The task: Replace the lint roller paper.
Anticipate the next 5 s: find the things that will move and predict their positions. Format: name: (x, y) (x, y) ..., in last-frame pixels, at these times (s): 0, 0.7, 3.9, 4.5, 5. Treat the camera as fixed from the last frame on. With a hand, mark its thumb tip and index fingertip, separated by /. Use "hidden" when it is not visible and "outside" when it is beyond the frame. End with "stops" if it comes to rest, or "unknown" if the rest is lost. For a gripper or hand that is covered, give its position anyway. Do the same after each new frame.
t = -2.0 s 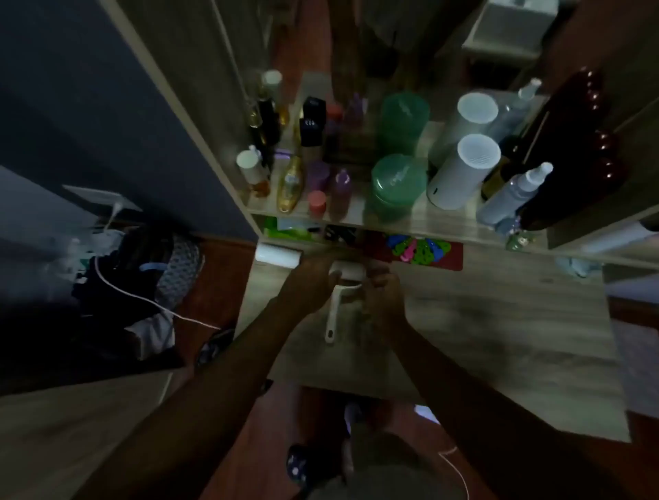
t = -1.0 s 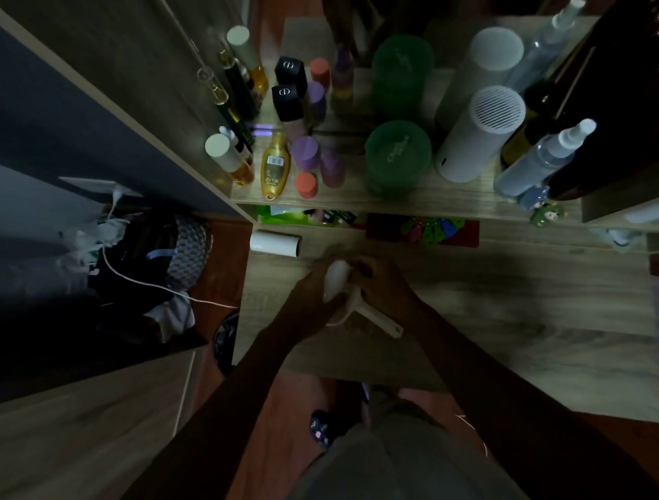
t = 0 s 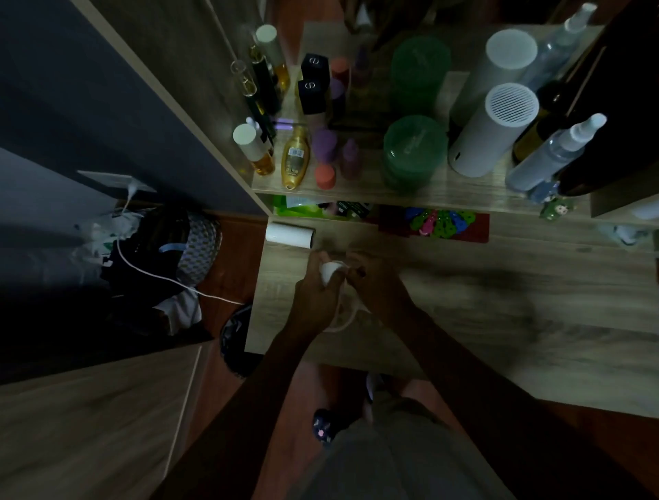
white lint roller handle: (355, 303) (374, 304) (400, 288) stops
thin used lint roll: (331, 275) (342, 274) (346, 283) (349, 289) (325, 285)
left hand: (341, 264)/(324, 246) (353, 264)/(335, 246) (349, 264)/(337, 265) (356, 269)/(346, 273) (326, 259)/(329, 264)
right hand: (345, 268)/(348, 256) (363, 268)/(363, 254) (361, 279)/(370, 271) (351, 256)/(346, 261) (351, 255)/(346, 250)

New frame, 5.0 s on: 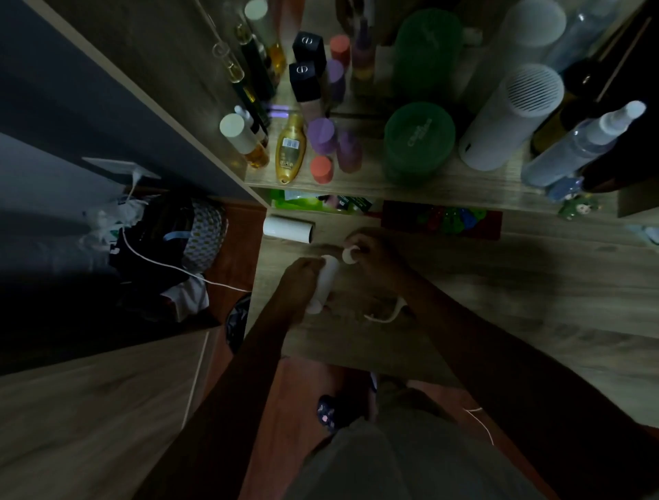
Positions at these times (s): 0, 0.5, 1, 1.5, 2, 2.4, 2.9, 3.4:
thin used lint roll: (323, 283) (303, 271) (298, 257) (303, 254) (302, 254) (302, 253) (301, 255) (294, 258)
round white end cap: (350, 255) (336, 237) stops
round white end cap: hidden (301, 295) (321, 273) (331, 269) (331, 268) (331, 262) (330, 264) (362, 240)
left hand: (324, 257)/(328, 262) (296, 246)/(304, 260) (286, 240)/(293, 242) (290, 239)/(296, 238) (289, 237)/(294, 238) (289, 238)/(297, 237) (289, 241)/(296, 241) (283, 244)/(287, 244)
right hand: (352, 252)/(347, 246) (338, 237)/(340, 233) (329, 271)/(327, 268) (319, 275)/(340, 263) (319, 284)/(333, 264) (322, 267)/(336, 256) (321, 269)/(335, 266) (356, 243)/(362, 241)

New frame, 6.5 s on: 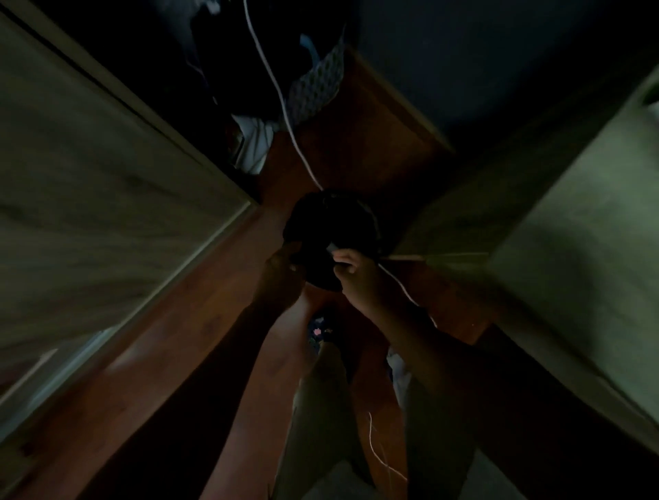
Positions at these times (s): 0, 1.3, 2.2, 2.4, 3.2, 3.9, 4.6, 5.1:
left hand: (301, 267)/(300, 245) outside outside outside outside outside outside outside
right hand: (339, 267)/(335, 254) outside outside outside outside outside outside outside

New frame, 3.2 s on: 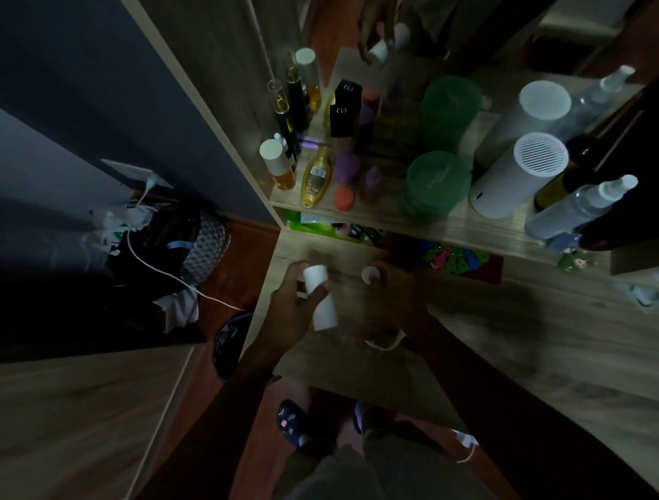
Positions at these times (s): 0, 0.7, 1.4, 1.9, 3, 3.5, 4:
white lint roller handle: (393, 343) (393, 343) (393, 343) (393, 343) (362, 308) (267, 285) (256, 281)
new white lint roll: (320, 297) (293, 284) (300, 290) (314, 289) (265, 295) (166, 288) (154, 297)
round white end cap: (314, 268) (272, 271) (275, 277) (295, 270) (240, 267) (111, 239) (98, 246)
round white end cap: (371, 275) (348, 282) (322, 304) (337, 313) (289, 323) (210, 332) (198, 344)
left hand: (328, 282)/(315, 262) (284, 265)/(291, 274) (287, 272)/(292, 277) (310, 282)/(307, 273) (260, 287)/(252, 268) (151, 283)/(133, 239) (128, 298)/(124, 244)
right hand: (370, 266)/(371, 272) (354, 279)/(354, 277) (330, 301)/(334, 296) (344, 308)/(353, 308) (351, 281)/(363, 293) (227, 224)/(258, 248) (205, 216)/(245, 244)

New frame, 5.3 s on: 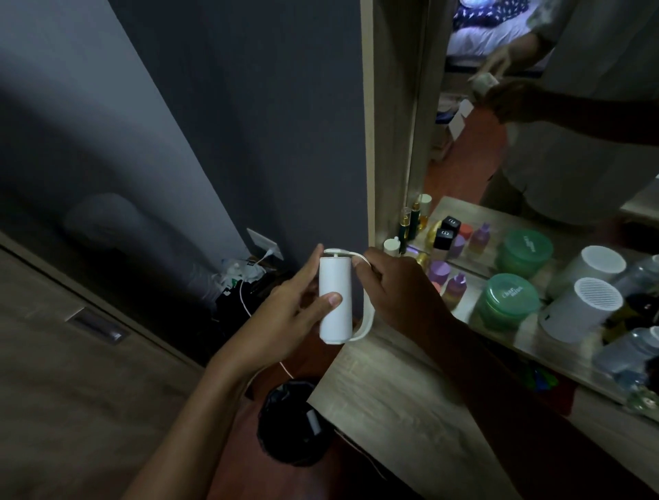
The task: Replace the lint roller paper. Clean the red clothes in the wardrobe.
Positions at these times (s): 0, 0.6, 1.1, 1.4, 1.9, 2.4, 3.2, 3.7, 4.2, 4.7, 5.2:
white lint roller handle: (369, 307) (261, 288) outside outside (84, 318) (83, 319) outside outside outside outside outside
new white lint roll: (336, 299) (232, 293) outside outside (81, 301) (69, 308) outside outside outside outside outside
round white end cap: (336, 256) (228, 245) outside outside (98, 279) (85, 284) outside outside outside outside outside
round white end cap: (335, 341) (235, 339) outside outside (61, 324) (49, 334) outside outside outside outside outside
wooden sliding wardrobe door: (77, 387) (77, 387) (77, 387) (77, 387) outside outside outside hidden hidden hidden outside
left hand: (339, 293)/(323, 240) (231, 288)/(210, 230) outside outside (83, 330)/(83, 350) (76, 336)/(80, 343) outside outside outside outside outside
right hand: (358, 258)/(362, 274) (255, 246)/(263, 268) (9, 267)/(42, 290) (13, 293)/(23, 323) (91, 304)/(104, 319) (84, 309)/(96, 323) outside outside outside outside outside

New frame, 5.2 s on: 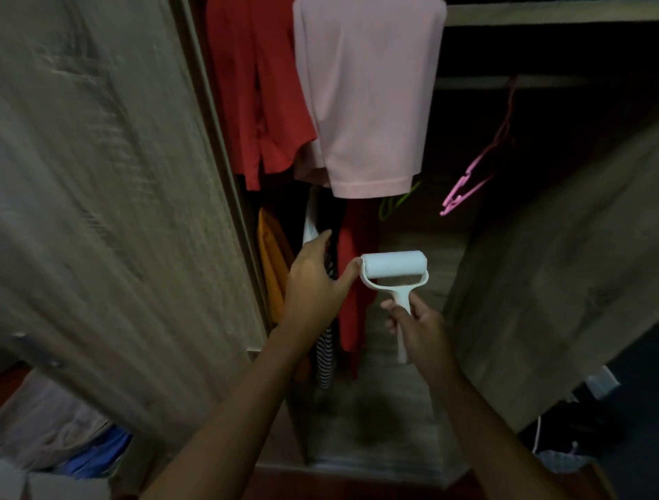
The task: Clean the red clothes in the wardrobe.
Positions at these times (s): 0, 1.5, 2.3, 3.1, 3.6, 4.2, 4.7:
white lint roller handle: (401, 296) (377, 257) (369, 258) (383, 200) (366, 283) (383, 259) (369, 368)
new white lint roll: (394, 264) (353, 237) (349, 241) (366, 173) (348, 273) (351, 240) (354, 371)
round white end cap: (364, 266) (348, 243) (344, 247) hidden hidden (348, 258) hidden
red shirt: (355, 278) (371, 287) (371, 280) (379, 265) (384, 273) (374, 283) (379, 276)
left hand: (359, 259)/(331, 230) (334, 238)/(344, 245) (339, 237)/(343, 252) (336, 239)/(352, 252) (342, 237)/(356, 247) (347, 234)/(347, 260) (343, 233)/(345, 257)
right hand: (389, 304)/(383, 300) (376, 259)/(370, 263) (370, 262)/(369, 272) (383, 212)/(376, 216) (371, 289)/(367, 295) (382, 266)/(381, 270) (378, 372)/(372, 369)

